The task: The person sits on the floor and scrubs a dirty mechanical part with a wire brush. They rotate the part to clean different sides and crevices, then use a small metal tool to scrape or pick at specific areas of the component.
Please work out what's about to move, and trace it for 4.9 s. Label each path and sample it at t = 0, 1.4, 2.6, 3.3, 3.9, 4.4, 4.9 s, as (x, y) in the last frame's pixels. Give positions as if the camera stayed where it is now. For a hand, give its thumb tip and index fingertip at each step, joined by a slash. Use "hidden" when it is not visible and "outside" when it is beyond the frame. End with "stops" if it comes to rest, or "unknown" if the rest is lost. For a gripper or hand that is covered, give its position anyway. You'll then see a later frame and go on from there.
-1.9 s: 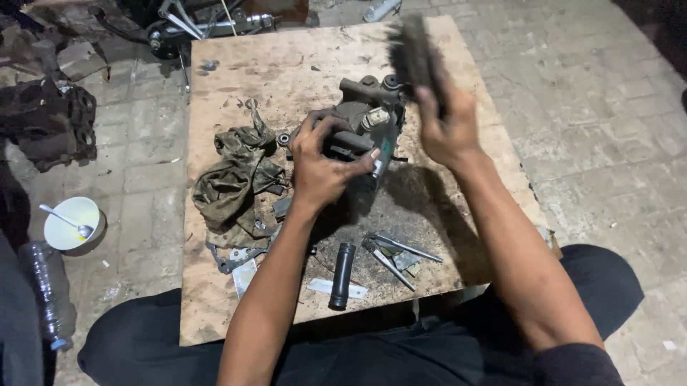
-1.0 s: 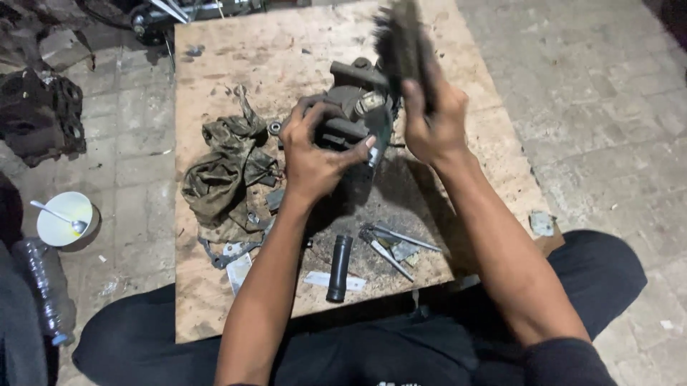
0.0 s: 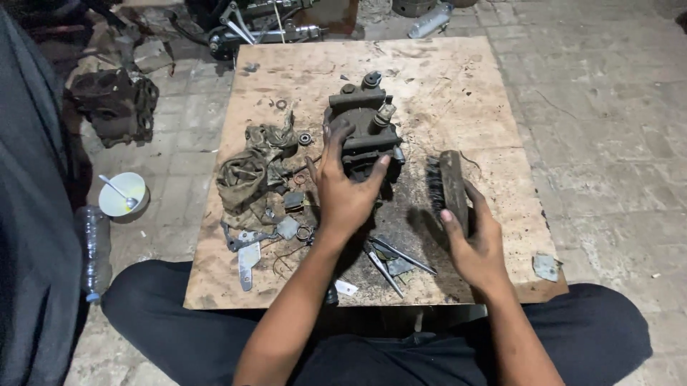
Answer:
grimy metal compressor housing: (363, 134) (373, 156) (369, 159) (369, 159) (385, 165) (367, 174) (361, 180)
wooden wire brush: (452, 195) (469, 194) (467, 195) (447, 199) (455, 179) (447, 177) (393, 206)
black cylindrical tube: (332, 294) (332, 294) (286, 232) (288, 219) stops
left hand: (387, 157)/(349, 124) (406, 176)/(380, 152) (291, 250)/(292, 209) (343, 176)/(329, 90) (393, 184)/(345, 120) (371, 193)/(321, 159) (343, 154)/(318, 113)
right hand: (441, 212)/(457, 179) (466, 210)/(470, 189) (466, 208)/(470, 189) (439, 223)/(451, 199) (439, 196)/(460, 175) (438, 195)/(453, 172) (386, 228)/(405, 187)

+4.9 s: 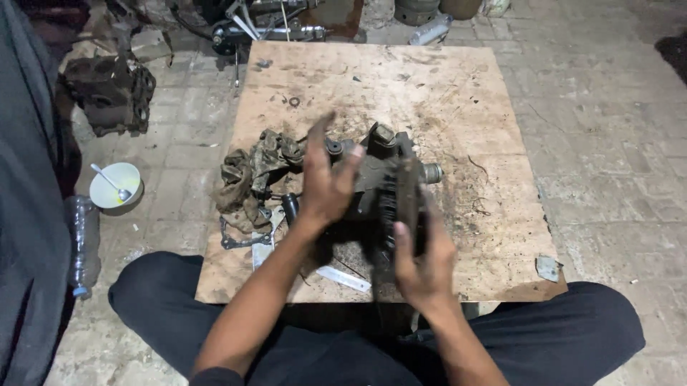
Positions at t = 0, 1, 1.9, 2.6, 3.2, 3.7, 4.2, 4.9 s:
grimy metal compressor housing: (376, 177) (360, 164) (359, 164) (354, 159) stops
wooden wire brush: (406, 204) (365, 184) (372, 216) (358, 145) (349, 132) (351, 134) (357, 140) (354, 144)
left hand: (360, 150)/(336, 109) (327, 136)/(332, 132) (325, 139)/(330, 135) (322, 133)/(327, 127) stops
right hand: (397, 225)/(418, 186) (363, 205)/(374, 159) (373, 247)/(385, 201) (362, 174)/(370, 129) (351, 153)/(362, 111) (352, 152)/(362, 108) (365, 166)/(370, 124) (355, 172)/(364, 125)

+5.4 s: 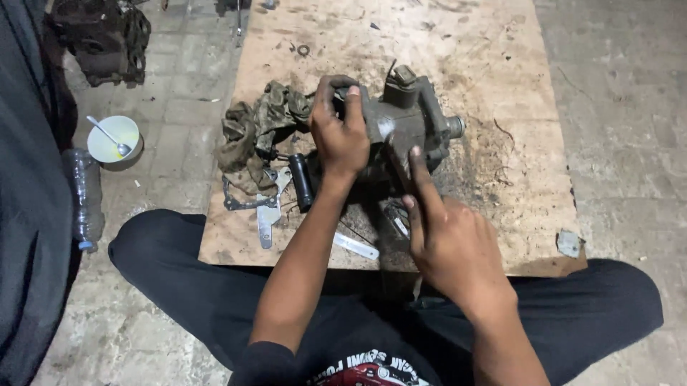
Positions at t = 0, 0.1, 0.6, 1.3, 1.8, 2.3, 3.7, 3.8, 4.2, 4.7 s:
grimy metal compressor housing: (393, 125) (396, 125) (406, 140) (409, 135) (413, 133) (411, 135) (393, 122) stops
wooden wire brush: (409, 180) (415, 189) (448, 143) (418, 121) (428, 123) (424, 143) (392, 102) (408, 124) (382, 86) (388, 91)
left hand: (355, 88)/(361, 87) (356, 92)/(359, 85) (370, 102)/(376, 97) (370, 101)/(378, 99) (370, 99)/(379, 93) (371, 101)/(379, 98) (359, 95)/(360, 86) (363, 97)/(364, 87) (362, 101)/(359, 94) (365, 101)/(364, 93)
right hand: (411, 204)/(419, 146) (420, 216)/(427, 162) (449, 167)/(468, 124) (408, 154)/(431, 109) (414, 154)/(434, 109) (413, 176)/(436, 134) (403, 142)/(395, 98) (423, 166)/(412, 119) (398, 125)/(388, 83) (396, 112)/(383, 81)

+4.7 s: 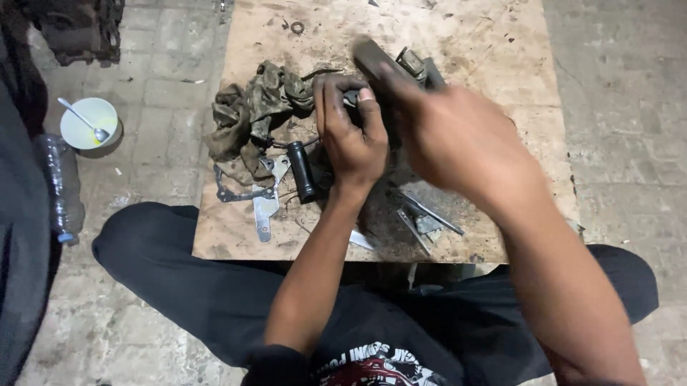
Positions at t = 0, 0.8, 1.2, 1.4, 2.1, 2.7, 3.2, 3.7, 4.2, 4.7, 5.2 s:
grimy metal compressor housing: (395, 116) (400, 119) (402, 120) (407, 122) (416, 133) (412, 135) (412, 126) (413, 124) (414, 125) stops
wooden wire brush: (392, 83) (387, 78) (391, 78) (446, 131) (542, 166) (445, 181) (448, 183) (447, 195) (454, 191) (445, 198) (423, 195)
left hand: (365, 94)/(364, 84) (367, 98)/(365, 89) (369, 99)/(366, 92) (368, 99)/(366, 91) (376, 92)/(379, 88) (371, 89)/(377, 91) (376, 87)/(378, 84) (376, 85)/(379, 85) (375, 85)/(378, 83) (372, 86)/(373, 86) (375, 89)/(370, 71)
right hand: (401, 107)/(386, 71) (401, 107)/(394, 101) (392, 110)/(393, 100) (462, 186)/(447, 127) (517, 212)/(538, 160) (418, 215)/(434, 181) (433, 221)/(455, 186) (437, 232)/(454, 195) (442, 231)/(460, 194) (430, 238)/(449, 201) (403, 231)/(418, 197)

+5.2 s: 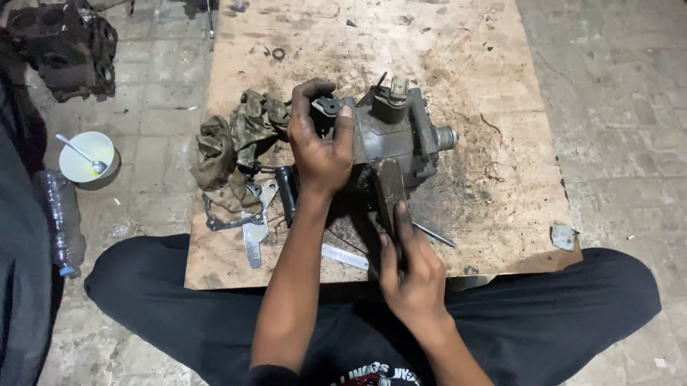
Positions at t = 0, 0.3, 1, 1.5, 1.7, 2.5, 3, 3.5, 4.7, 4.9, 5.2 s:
wooden wire brush: (392, 206) (388, 131) (396, 195) (399, 197) (390, 125) (474, 187) (459, 180) stops
thin metal scraping chisel: (429, 233) (429, 233) (429, 233) (429, 233) (429, 233) (429, 233) (413, 217) (354, 228) (293, 156) (332, 163) (302, 178)
right hand: (385, 239)/(396, 204) (381, 173)/(399, 125) (387, 231)/(407, 186) (389, 233)/(409, 191) (375, 167)/(389, 124) (474, 206)/(476, 181) (437, 229)/(442, 222) (448, 218)/(456, 200) (424, 132)/(431, 161) (439, 154)/(431, 134) (444, 158)/(456, 184)

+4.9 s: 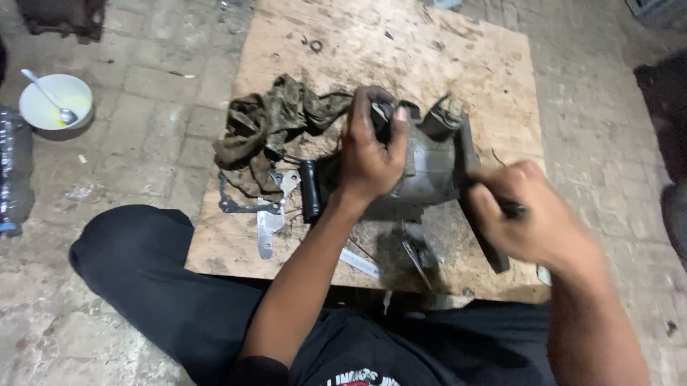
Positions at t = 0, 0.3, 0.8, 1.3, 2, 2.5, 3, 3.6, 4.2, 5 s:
thin metal scraping chisel: (493, 196) (512, 212) (490, 250) (492, 264) (513, 268) (569, 274) (592, 241) (577, 252) (562, 275) (586, 283)
right hand: (478, 195)/(474, 175) (490, 202)/(498, 229) (470, 238)/(466, 252) (435, 251)/(440, 244) (462, 247)/(447, 255) (519, 250)/(496, 273) (531, 228)/(507, 241) (498, 232)/(475, 238) (459, 248)/(439, 258) (472, 253)/(453, 269)

